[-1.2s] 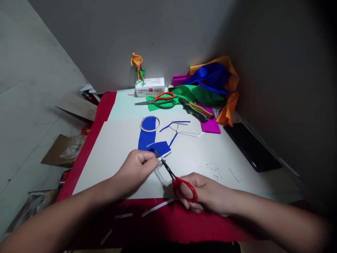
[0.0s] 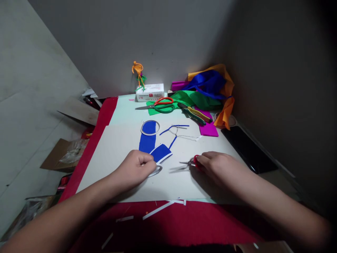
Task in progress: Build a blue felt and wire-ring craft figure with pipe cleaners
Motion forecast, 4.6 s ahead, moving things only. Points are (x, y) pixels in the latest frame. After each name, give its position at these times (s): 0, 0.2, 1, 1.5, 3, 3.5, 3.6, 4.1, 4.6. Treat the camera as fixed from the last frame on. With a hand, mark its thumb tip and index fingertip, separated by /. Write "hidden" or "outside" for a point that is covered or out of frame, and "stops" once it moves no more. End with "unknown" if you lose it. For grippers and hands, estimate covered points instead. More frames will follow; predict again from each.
blue fabric piece with taped edges: (161, 153) (162, 155) (164, 147) (167, 164) (177, 199) (180, 210) (178, 211) (181, 219) (179, 216)
thin white tape roll: (153, 169) (153, 168) (149, 162) (147, 159) stops
left hand: (152, 165)/(143, 171) (154, 166)/(143, 173) (152, 162)/(147, 169) (163, 156)/(161, 180) (172, 187)/(161, 194) (168, 195)/(159, 205) (167, 196)/(158, 206) (173, 197)/(158, 207) (172, 197)/(157, 207)
right hand: (199, 167)/(202, 170) (200, 164)/(200, 164) (176, 156)/(167, 150) (180, 178)/(171, 172) (177, 182)/(172, 182) (177, 190)/(175, 192) (178, 191)/(175, 192) (179, 195)/(178, 197) (175, 192)/(174, 194)

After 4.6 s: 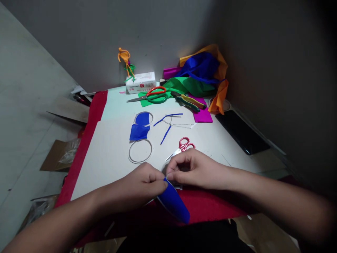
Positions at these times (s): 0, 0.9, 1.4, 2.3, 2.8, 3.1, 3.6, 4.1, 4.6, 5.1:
blue fabric piece with taped edges: (173, 201) (173, 194) (173, 197) (174, 196) (174, 192) (176, 189) (166, 165) (163, 149) (164, 151) (168, 159)
wire stick figure with blue-wrapped limbs: (170, 124) (170, 124) (170, 124) (170, 124) (170, 124) (170, 124) (170, 124) (170, 124) (170, 124) (163, 133)
white tape backing strip: hidden hidden hidden hidden (166, 170) (166, 166) (178, 139) (201, 123) hidden hidden
left hand: (166, 184)/(151, 195) (165, 180)/(153, 192) (165, 182)/(153, 194) (164, 181)/(153, 194) (166, 178)/(154, 190) (166, 175)/(155, 190) (155, 155)/(153, 173) (148, 151)/(160, 156) (147, 155)/(163, 160) (153, 159)/(167, 169)
right hand: (168, 179)/(168, 181) (171, 175)/(167, 177) (171, 178)/(170, 180) (169, 176)/(169, 179) (172, 176)/(169, 178) (171, 171)/(169, 171) (184, 134)/(186, 135) (208, 110)/(206, 113) (189, 127)/(186, 121) (182, 131)/(177, 130)

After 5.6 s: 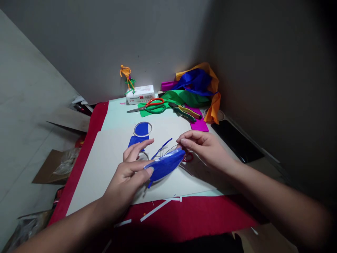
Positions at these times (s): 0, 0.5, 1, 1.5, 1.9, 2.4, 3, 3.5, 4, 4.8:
blue fabric piece with taped edges: (165, 165) (166, 164) (168, 162) (172, 185) (170, 183) (169, 174) (171, 159) (167, 167) (166, 173) (168, 173)
wire stick figure with blue-wrapped limbs: (164, 151) (160, 149) (159, 149) (154, 174) (151, 171) (148, 161) (148, 163) (152, 171) (150, 172) (148, 171)
left hand: (152, 168)/(165, 166) (151, 164)/(163, 166) (153, 168)/(162, 150) (157, 161)/(163, 151) (156, 166)/(152, 142) (152, 158)/(151, 147) (152, 154)/(152, 154) (153, 153)/(154, 163) (154, 155)/(145, 173) (152, 155)/(142, 174)
right hand: (181, 141)/(179, 142) (181, 157)/(176, 151) (179, 155)/(180, 149) (181, 178)/(181, 168) (179, 176)/(175, 163) (177, 168)/(168, 152) (175, 152)/(173, 152) (173, 159)/(165, 154) (172, 164)/(164, 160) (173, 162)/(165, 157)

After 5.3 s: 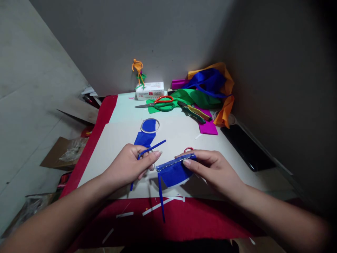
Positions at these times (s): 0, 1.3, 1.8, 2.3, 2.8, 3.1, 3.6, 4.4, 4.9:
blue fabric piece with taped edges: (175, 172) (174, 182) (180, 172) (177, 172) (177, 177) (175, 177) (174, 173) (172, 171) (176, 192)
wire stick figure with blue-wrapped limbs: (157, 168) (157, 173) (165, 160) (162, 158) (164, 164) (161, 165) (157, 159) (157, 160) (164, 179)
left hand: (162, 151)/(150, 169) (163, 158)/(159, 171) (158, 149)/(164, 159) (166, 163)/(165, 170) (167, 170)/(167, 173) (168, 166)/(171, 172) (163, 160)/(162, 166) (163, 159)/(164, 164) (171, 180)/(165, 192)
right hand: (183, 163)/(176, 155) (178, 174)/(171, 170) (182, 161)/(175, 159) (179, 162)/(173, 159) (179, 169)/(171, 168) (179, 169)/(171, 168) (181, 166)/(176, 161) (182, 160)/(178, 160) (183, 164)/(175, 161)

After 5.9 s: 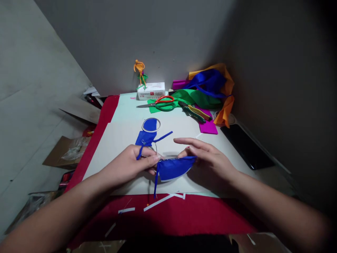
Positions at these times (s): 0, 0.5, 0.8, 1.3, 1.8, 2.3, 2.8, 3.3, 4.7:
blue fabric piece with taped edges: (175, 168) (179, 172) (177, 180) (185, 168) (184, 168) (183, 168) (182, 170) (183, 170) (185, 177)
wire stick figure with blue-wrapped limbs: (157, 157) (160, 158) (165, 163) (168, 166) (168, 169) (168, 174) stops
left hand: (164, 157)/(161, 168) (167, 158)/(167, 167) (172, 165)/(168, 175) (173, 179)/(181, 169) (174, 183)/(173, 187) (173, 185)/(168, 190) (171, 182)/(170, 187) (171, 182)/(178, 158) (169, 178)/(167, 187)
right hand: (190, 147)/(176, 142) (185, 173)/(175, 165) (185, 176)/(174, 175) (189, 168)/(182, 166) (186, 168)/(183, 169) (178, 172)/(175, 170) (179, 174)/(175, 172) (177, 175)/(174, 174) (173, 168)/(175, 170)

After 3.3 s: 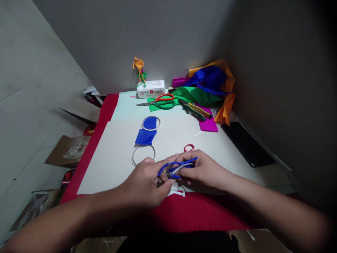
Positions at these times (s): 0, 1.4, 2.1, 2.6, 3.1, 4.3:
blue fabric piece with taped edges: (182, 168) (185, 175) (182, 171) (182, 178) (175, 174) (185, 163)
wire stick figure with blue-wrapped limbs: (169, 172) (167, 172) (157, 155) (162, 157) (165, 160) (168, 164)
left hand: (171, 180)/(177, 156) (169, 176)/(167, 185) (166, 164)/(159, 167) (171, 160)/(165, 174) (171, 162)/(168, 171) (172, 172)/(172, 165)
right hand: (177, 173)/(174, 172) (173, 166)/(175, 168) (181, 175)/(174, 160) (189, 179)/(178, 172) (186, 180)/(176, 173) (176, 163)/(178, 164)

